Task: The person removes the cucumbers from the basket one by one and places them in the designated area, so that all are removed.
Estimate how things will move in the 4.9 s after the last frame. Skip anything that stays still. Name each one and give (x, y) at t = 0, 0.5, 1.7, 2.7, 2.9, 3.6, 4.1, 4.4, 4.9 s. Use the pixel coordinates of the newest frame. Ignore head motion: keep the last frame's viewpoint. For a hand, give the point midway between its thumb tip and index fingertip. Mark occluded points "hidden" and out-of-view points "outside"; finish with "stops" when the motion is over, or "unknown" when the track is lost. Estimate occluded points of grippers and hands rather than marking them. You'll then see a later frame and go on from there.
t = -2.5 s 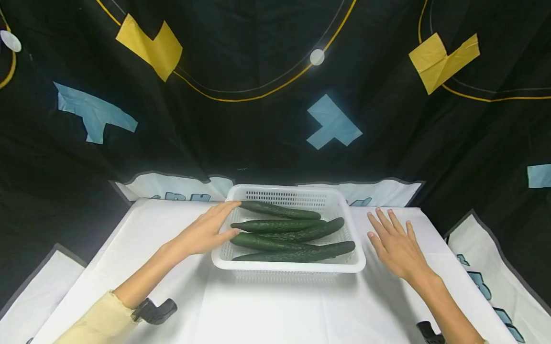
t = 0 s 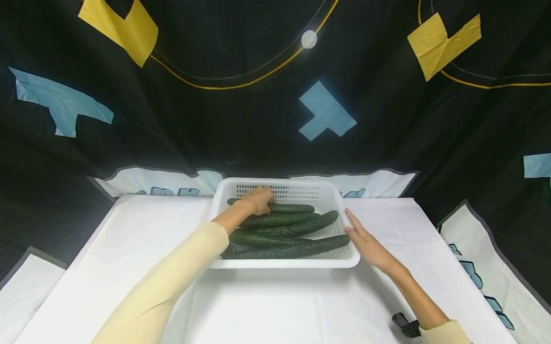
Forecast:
dark green cucumber: (273, 207) (273, 205) (218, 202) (165, 242) (162, 251) stops
left hand: (266, 206) (269, 204) (221, 195) (170, 226) (166, 231) (166, 229) (202, 188) (250, 192) (275, 205)

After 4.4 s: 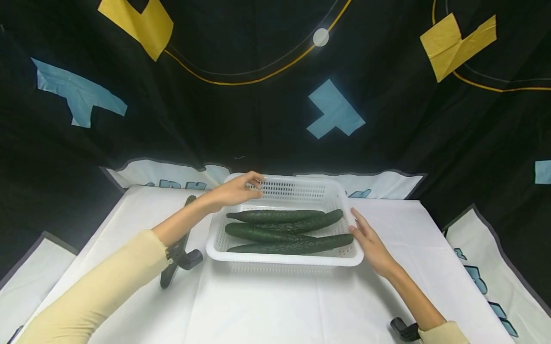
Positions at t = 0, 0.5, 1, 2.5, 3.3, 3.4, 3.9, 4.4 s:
dark green cucumber: (275, 216) (275, 216) (276, 217) (245, 186) (161, 222) (155, 228) (152, 241) (156, 242)
left hand: (257, 188) (281, 201) (284, 210) (255, 178) (171, 204) (165, 209) (156, 218) (160, 220)

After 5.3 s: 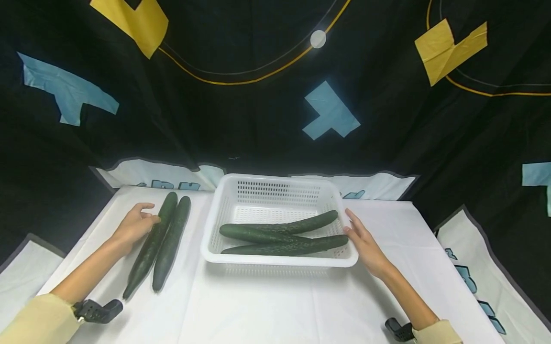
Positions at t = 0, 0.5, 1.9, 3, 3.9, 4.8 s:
dark green cucumber: (288, 228) (288, 228) (288, 228) (288, 228) (286, 218) (287, 173)
left hand: (150, 211) (195, 185) (290, 214) (285, 227) (284, 217) (280, 170)

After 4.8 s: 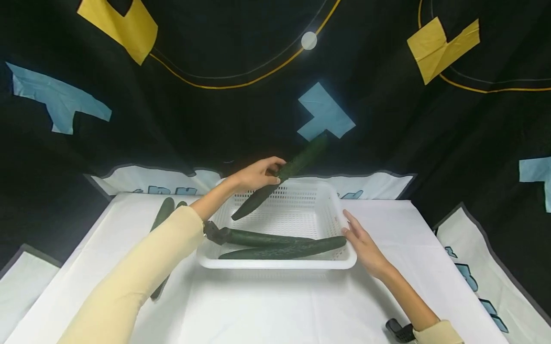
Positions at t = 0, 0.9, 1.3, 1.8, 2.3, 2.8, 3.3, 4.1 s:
dark green cucumber: (281, 176) (162, 193) (128, 237) (128, 248) (128, 251) (126, 259) stops
left hand: (276, 172) (163, 180) (131, 218) (131, 227) (133, 229) (144, 207) (232, 209) (264, 233)

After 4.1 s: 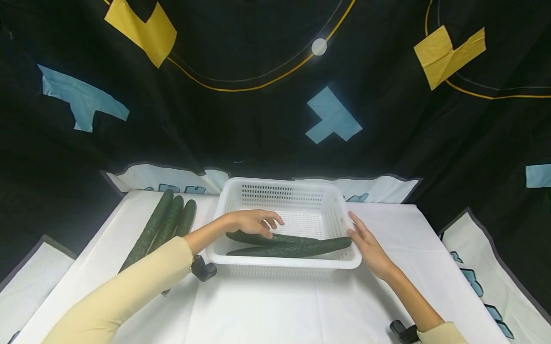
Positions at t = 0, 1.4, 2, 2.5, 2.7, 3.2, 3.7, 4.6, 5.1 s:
dark green cucumber: (269, 239) (275, 208) (202, 191) (137, 229) (129, 239) (130, 243) (128, 247) stops
left hand: (271, 232) (264, 209) (196, 190) (133, 223) (122, 232) (122, 236) (138, 219) (280, 239) (285, 246)

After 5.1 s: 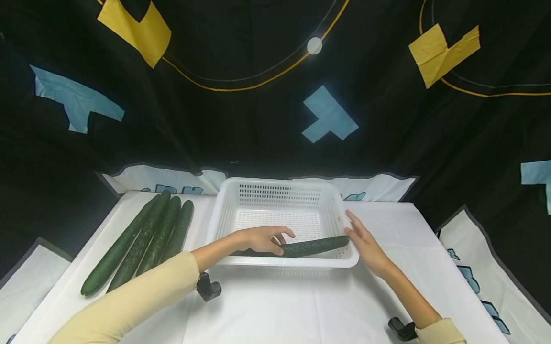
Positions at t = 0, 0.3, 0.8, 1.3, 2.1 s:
dark green cucumber: (288, 249) (288, 250) (286, 239) (274, 186) (127, 223)
left hand: (283, 245) (284, 248) (283, 237) (266, 187) (138, 203)

